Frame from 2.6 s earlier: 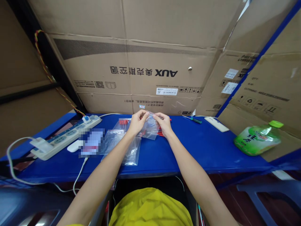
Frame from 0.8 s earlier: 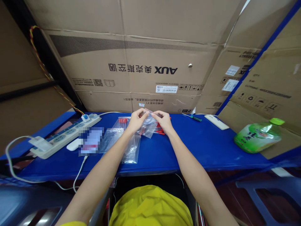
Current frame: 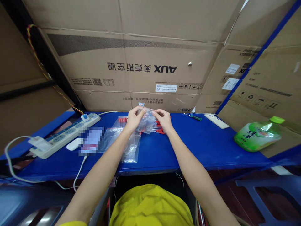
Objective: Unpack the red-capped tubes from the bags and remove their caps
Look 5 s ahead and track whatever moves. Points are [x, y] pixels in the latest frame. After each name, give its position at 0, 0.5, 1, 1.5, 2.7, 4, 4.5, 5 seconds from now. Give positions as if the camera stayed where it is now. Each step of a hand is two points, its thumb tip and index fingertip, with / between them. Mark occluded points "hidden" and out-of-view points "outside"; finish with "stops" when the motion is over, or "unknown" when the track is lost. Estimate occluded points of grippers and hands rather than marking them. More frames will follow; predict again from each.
clear zip bag: [146, 121] [146, 122] [147, 123] [147, 124] [132, 134] [130, 145] stops
clear zip bag: [120, 123] [120, 123] [120, 123] [120, 123] [118, 106] [143, 116] [144, 119] [147, 120]
bunch of red-capped tubes: [122, 121] [122, 121] [122, 121] [122, 121] [119, 103] [142, 114] [144, 119] [146, 120]
left hand: [147, 109]/[146, 113] [149, 110]/[146, 115] [149, 112]/[148, 114] [148, 110]/[146, 115] [113, 100]/[112, 102] [145, 113]/[144, 107] [146, 110]/[141, 116] [146, 113]/[145, 119]
right hand: [152, 112]/[153, 114] [152, 112]/[153, 115] [151, 112]/[152, 115] [150, 113]/[151, 115] [139, 125]/[134, 124] [146, 115]/[145, 116] [147, 116]/[147, 118] [146, 115]/[148, 118]

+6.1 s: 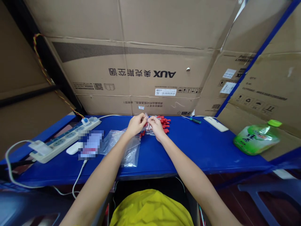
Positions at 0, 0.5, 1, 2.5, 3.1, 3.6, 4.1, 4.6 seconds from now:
clear zip bag: [147, 124] [147, 121] [149, 118] [144, 113] [141, 113] [140, 114] [139, 114] [136, 114]
bunch of red-capped tubes: [146, 124] [146, 123] [149, 118] [148, 117] [148, 117] [150, 114] [155, 115] [158, 119]
left hand: [148, 118]/[145, 122] [145, 115]/[144, 120] [147, 115]/[146, 122] [148, 114]/[144, 114] [142, 110]/[139, 112] [142, 112]/[138, 112] [134, 112]/[132, 113] [131, 111]/[127, 112]
right hand: [147, 119]/[150, 122] [151, 120]/[150, 119] [151, 117]/[149, 114] [150, 122]/[150, 120] [148, 120]/[150, 120] [150, 117]/[151, 114] [158, 112]/[158, 112] [160, 118]/[159, 117]

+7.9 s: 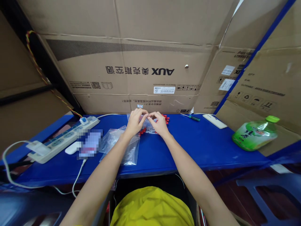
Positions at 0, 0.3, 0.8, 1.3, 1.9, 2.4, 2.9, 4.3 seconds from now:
clear zip bag: [144, 122] [144, 119] [143, 119] [143, 119] [142, 120] [143, 126] [141, 129] [119, 134]
left hand: [148, 115]/[148, 116] [144, 112]/[144, 114] [145, 111]/[144, 114] [144, 109]/[143, 112] [139, 107]/[139, 112] [147, 112]/[146, 116] [149, 116]/[146, 120] [125, 130]/[119, 124]
right hand: [148, 117]/[148, 118] [148, 117]/[148, 118] [148, 116]/[148, 117] [148, 116]/[149, 117] [149, 114]/[152, 118] [148, 116]/[152, 122] [145, 119]/[149, 124] [133, 131]/[133, 128]

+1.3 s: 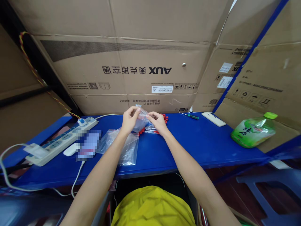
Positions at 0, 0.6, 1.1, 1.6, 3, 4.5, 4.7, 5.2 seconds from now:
clear zip bag: [141, 119] [140, 120] [141, 126] [139, 129] [117, 134] [113, 134] stops
clear zip bag of red-capped tubes: hidden hidden hidden hidden [137, 120] [142, 119] [144, 118] [144, 122]
left hand: [141, 109]/[140, 112] [136, 107]/[137, 111] [145, 111]/[144, 116] [147, 116]/[144, 119] [123, 130]/[117, 124] [138, 118]/[143, 114] [140, 116]/[140, 111] [144, 115]/[143, 122]
right hand: [146, 116]/[147, 117] [147, 114]/[150, 118] [145, 116]/[151, 121] [142, 119]/[147, 124] [131, 131]/[132, 129] [149, 113]/[147, 115] [148, 114]/[148, 116] [143, 119]/[144, 121]

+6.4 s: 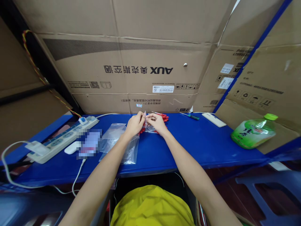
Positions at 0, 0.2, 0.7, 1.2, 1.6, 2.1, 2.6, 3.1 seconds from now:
clear zip bag of red-capped tubes: [145, 121] [146, 121] [147, 119] [147, 110] [140, 108] [137, 108] [138, 108] [142, 112]
left hand: [145, 115]/[145, 119] [146, 117]/[146, 120] [144, 114]/[144, 117] [144, 112]/[144, 117] [140, 108]/[142, 107] [134, 107]/[138, 104] [133, 105]/[134, 95] [140, 108]/[142, 99]
right hand: [144, 119]/[146, 119] [146, 120]/[148, 120] [152, 118]/[148, 117] [149, 113]/[149, 109] [145, 116]/[145, 110] [141, 121]/[142, 118] [139, 122]/[141, 119] [140, 120]/[144, 122]

